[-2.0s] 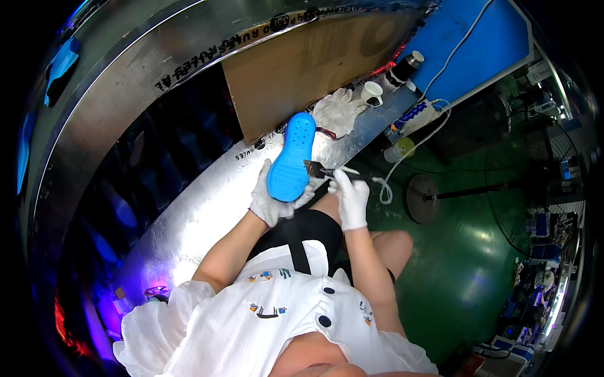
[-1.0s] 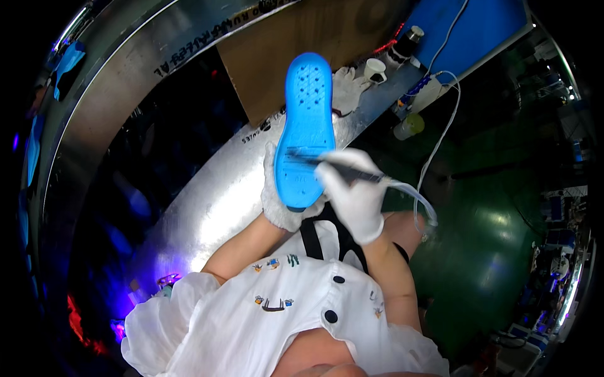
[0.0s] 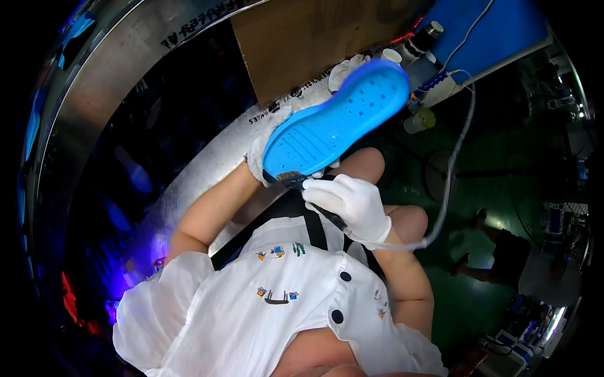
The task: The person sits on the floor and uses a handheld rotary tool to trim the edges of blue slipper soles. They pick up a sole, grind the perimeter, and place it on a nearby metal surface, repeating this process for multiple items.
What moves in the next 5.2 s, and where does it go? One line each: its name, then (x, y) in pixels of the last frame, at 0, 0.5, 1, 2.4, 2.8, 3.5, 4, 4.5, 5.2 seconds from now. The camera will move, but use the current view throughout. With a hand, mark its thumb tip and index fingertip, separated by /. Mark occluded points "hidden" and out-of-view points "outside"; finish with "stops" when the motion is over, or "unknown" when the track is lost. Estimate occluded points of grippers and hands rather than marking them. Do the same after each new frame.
black brush tool with hose: (316, 198) (324, 200) (337, 191) (412, 188) (349, 178) (336, 173) (343, 172) (342, 175) (317, 182)
blue slipper sole: (335, 124) (345, 148) (340, 133) (140, 177) hidden hidden hidden hidden hidden
left hand: (288, 102)/(336, 117) (317, 112)/(327, 123) (321, 98)/(338, 107) (98, 178)/(168, 125) unknown
right hand: (318, 199)/(316, 189) (321, 203)/(318, 190) (340, 196)/(334, 185) (397, 194)/(403, 168) (350, 186)/(354, 163) (334, 181)/(338, 164) (340, 178)/(343, 162) (341, 178)/(340, 164) (309, 189)/(310, 174)

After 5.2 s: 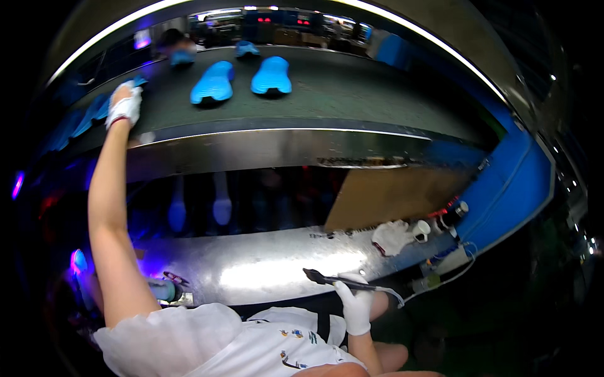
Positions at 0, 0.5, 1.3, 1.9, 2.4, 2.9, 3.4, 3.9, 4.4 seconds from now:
black brush tool with hose: (340, 282) (373, 276) (370, 281) (370, 268) (348, 285) (322, 296) (323, 301) (316, 304) (334, 295)
blue slipper sole: (132, 89) (198, 150) (328, 249) (349, 258) (346, 256) (344, 248) (346, 248) (353, 273) (353, 270)
right hand: (333, 284)/(337, 276) (373, 276)/(374, 269) (376, 281)/(377, 276) (351, 268)/(357, 264) (338, 279)/(343, 272) (323, 293)/(330, 285) (321, 292)/(327, 286) (316, 303)/(317, 293) (334, 301)/(338, 290)

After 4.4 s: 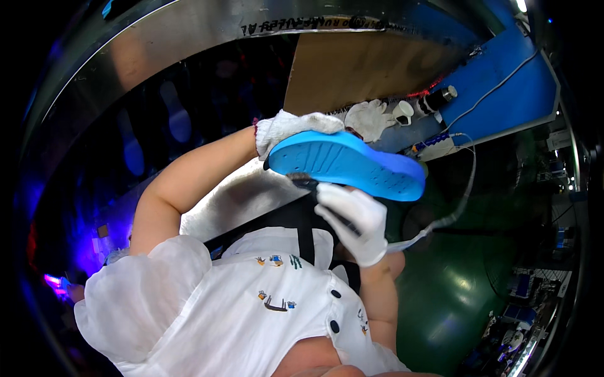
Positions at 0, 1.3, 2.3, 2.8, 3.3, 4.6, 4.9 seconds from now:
black brush tool with hose: (327, 202) (373, 211) (334, 195) (298, 207) (372, 185) (346, 189) (362, 184)
blue slipper sole: (344, 165) (349, 141) hidden hidden hidden hidden hidden
blue slipper sole: hidden hidden hidden hidden (90, 31) (330, 145) (339, 150)
left hand: (338, 125)/(341, 142) (310, 99)/(348, 128) unknown
right hand: (328, 209)/(332, 195) (338, 204)/(346, 189) (334, 202)/(338, 187) (293, 212)/(295, 195) (363, 180)/(365, 172) (330, 190)/(336, 182) (344, 178)/(353, 168)

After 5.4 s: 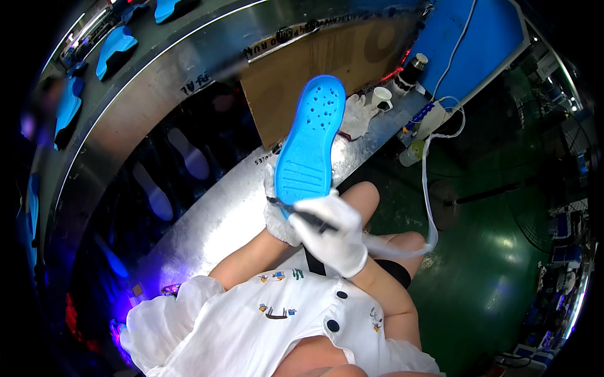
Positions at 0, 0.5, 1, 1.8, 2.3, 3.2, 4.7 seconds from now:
black brush tool with hose: (308, 218) (305, 230) (309, 233) (332, 235) (349, 225) (318, 220) (378, 175)
blue slipper sole: (310, 146) (312, 145) (337, 183) (323, 171) (324, 160) (32, 144) (45, 150)
left hand: (266, 163)/(322, 161) (260, 147)/(320, 152) (295, 148)/(312, 158) (294, 131)/(309, 138) (284, 119)/(306, 142) (29, 215)/(40, 151) (286, 235)/(289, 226)
right hand: (302, 214)/(302, 207) (300, 227)/(301, 217) (305, 236)/(301, 225) (335, 238)/(327, 227) (341, 228)/(337, 213) (315, 230)/(318, 214) (377, 176)/(380, 166)

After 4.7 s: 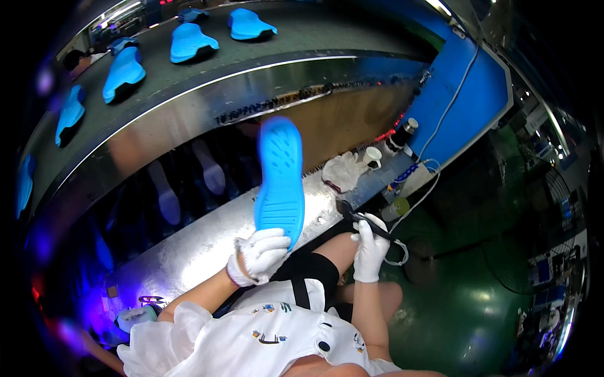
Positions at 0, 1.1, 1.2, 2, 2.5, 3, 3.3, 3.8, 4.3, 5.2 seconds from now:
black brush tool with hose: (363, 221) (316, 231) (325, 215) (313, 235) (295, 254) (305, 263) (314, 251) (330, 248) (317, 262) (305, 250)
blue slipper sole: (280, 184) (301, 205) (303, 205) (296, 193) (313, 217) (316, 223) (316, 214) (309, 202) (279, 201) (69, 83)
left hand: (279, 259)/(284, 251) (271, 206)/(304, 206) (277, 207)/(313, 220) (265, 186)/(309, 192) (282, 188)/(311, 209) (296, 190)/(306, 199) (301, 186)/(313, 196) (288, 167)/(300, 189) (237, 189)/(285, 196) (33, 180)/(30, 180)
right hand: (362, 222)/(365, 214) (301, 229)/(305, 220) (317, 217)/(323, 207) (302, 234)/(308, 226) (289, 261)/(286, 248) (295, 264)/(293, 253) (311, 258)/(311, 244) (330, 252)/(325, 239) (302, 266)/(304, 250) (301, 255)/(303, 241)

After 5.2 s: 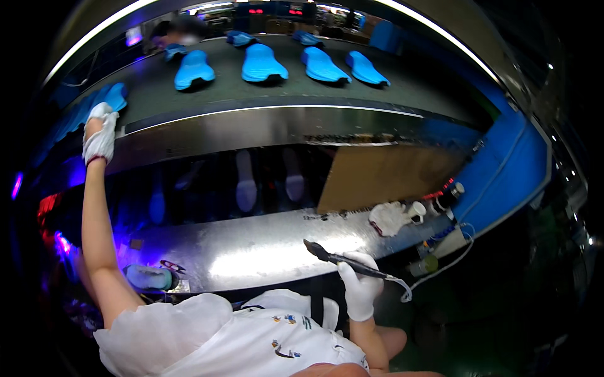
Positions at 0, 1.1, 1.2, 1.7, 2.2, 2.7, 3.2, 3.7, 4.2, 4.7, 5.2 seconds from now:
black brush tool with hose: (343, 262) (343, 239) (332, 248) (363, 248) (330, 266) (325, 270) (329, 279) (332, 268) (319, 274) (320, 274) (327, 277)
blue slipper sole: (113, 98) (330, 234) (332, 236) (345, 236) (343, 231) (346, 227) (348, 226) (356, 235) (352, 236) (351, 235) (349, 250)
left hand: (113, 111)/(107, 110) (306, 224)/(324, 234) (307, 229)/(332, 240) (312, 225)/(348, 239) (326, 231)/(346, 236) (318, 222)/(351, 235) (311, 208)/(350, 229) (324, 206)/(352, 225) (323, 208)/(347, 222) (322, 209)/(349, 227) (327, 211)/(346, 230)
right hand: (339, 266)/(345, 255) (335, 236)/(339, 236) (329, 247)/(332, 244) (355, 246)/(362, 239) (326, 263)/(333, 258) (321, 267)/(326, 261) (321, 275)/(327, 268) (325, 269)/(331, 259) (316, 276)/(320, 265) (315, 276)/(320, 264) (323, 282)/(323, 271)

